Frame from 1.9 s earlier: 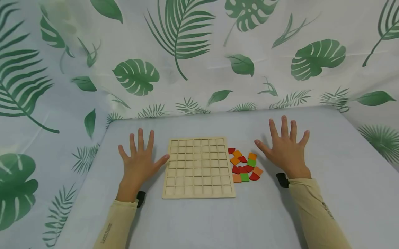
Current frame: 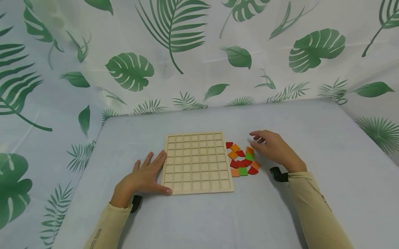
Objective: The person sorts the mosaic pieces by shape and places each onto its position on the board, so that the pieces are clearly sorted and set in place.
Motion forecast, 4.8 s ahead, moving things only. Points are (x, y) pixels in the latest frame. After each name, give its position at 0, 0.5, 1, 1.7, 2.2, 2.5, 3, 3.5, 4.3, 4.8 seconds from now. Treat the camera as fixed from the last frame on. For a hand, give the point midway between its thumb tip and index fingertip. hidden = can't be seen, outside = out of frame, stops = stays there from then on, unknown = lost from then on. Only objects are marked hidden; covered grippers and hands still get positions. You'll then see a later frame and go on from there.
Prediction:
orange square mosaic tile: (250, 151) (250, 151) (249, 150) (250, 150) (251, 150) (250, 149) (246, 144) (236, 145) (222, 144) (209, 144)
right hand: (255, 141) (255, 149) (255, 150) (255, 150) (257, 148) (257, 147) (255, 142) (245, 143) (230, 143) (218, 142)

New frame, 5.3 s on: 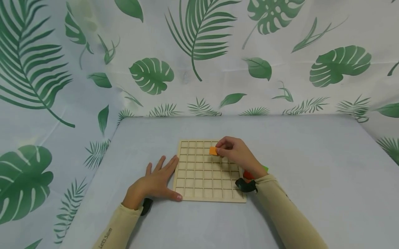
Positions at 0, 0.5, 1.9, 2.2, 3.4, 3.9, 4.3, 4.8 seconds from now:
orange square mosaic tile: (213, 151) (207, 149) (185, 149) (184, 150) (183, 155) stops
right hand: (222, 149) (215, 147) (194, 147) (193, 148) (192, 153) (192, 154) (193, 155) (198, 150)

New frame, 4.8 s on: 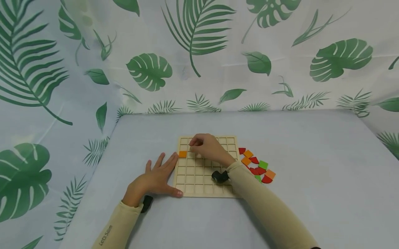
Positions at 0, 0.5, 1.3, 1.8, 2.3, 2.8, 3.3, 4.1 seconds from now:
right hand: (197, 147) (218, 143) (235, 138) (248, 141) (251, 147) (257, 151) (255, 154) (254, 154)

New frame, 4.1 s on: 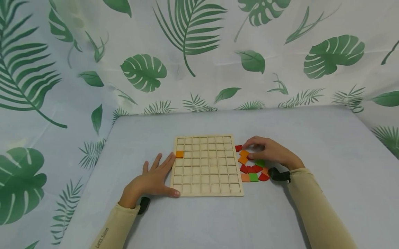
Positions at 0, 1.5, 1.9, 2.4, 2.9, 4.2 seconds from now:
orange square mosaic tile: (244, 154) (245, 150) (238, 145) (227, 143) (221, 144) (196, 146)
right hand: (251, 152) (251, 147) (244, 142) (235, 139) (228, 140) (203, 142)

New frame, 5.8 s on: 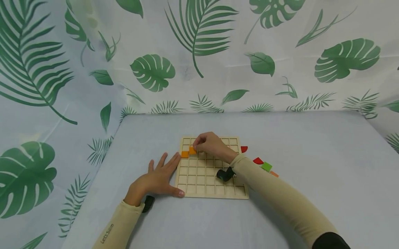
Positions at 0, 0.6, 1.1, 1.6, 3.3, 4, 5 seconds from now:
right hand: (201, 148) (200, 150) (201, 152) (201, 153) (218, 143) (231, 142) (248, 150)

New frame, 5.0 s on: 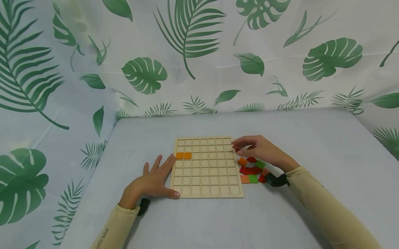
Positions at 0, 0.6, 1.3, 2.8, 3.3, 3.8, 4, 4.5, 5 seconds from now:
orange square mosaic tile: (243, 162) (243, 162) (243, 162) (243, 159) (240, 156) (235, 151) (232, 150) (221, 150) (215, 150)
right hand: (241, 148) (247, 155) (248, 159) (250, 158) (247, 154) (243, 150) (239, 148) (228, 147) (222, 147)

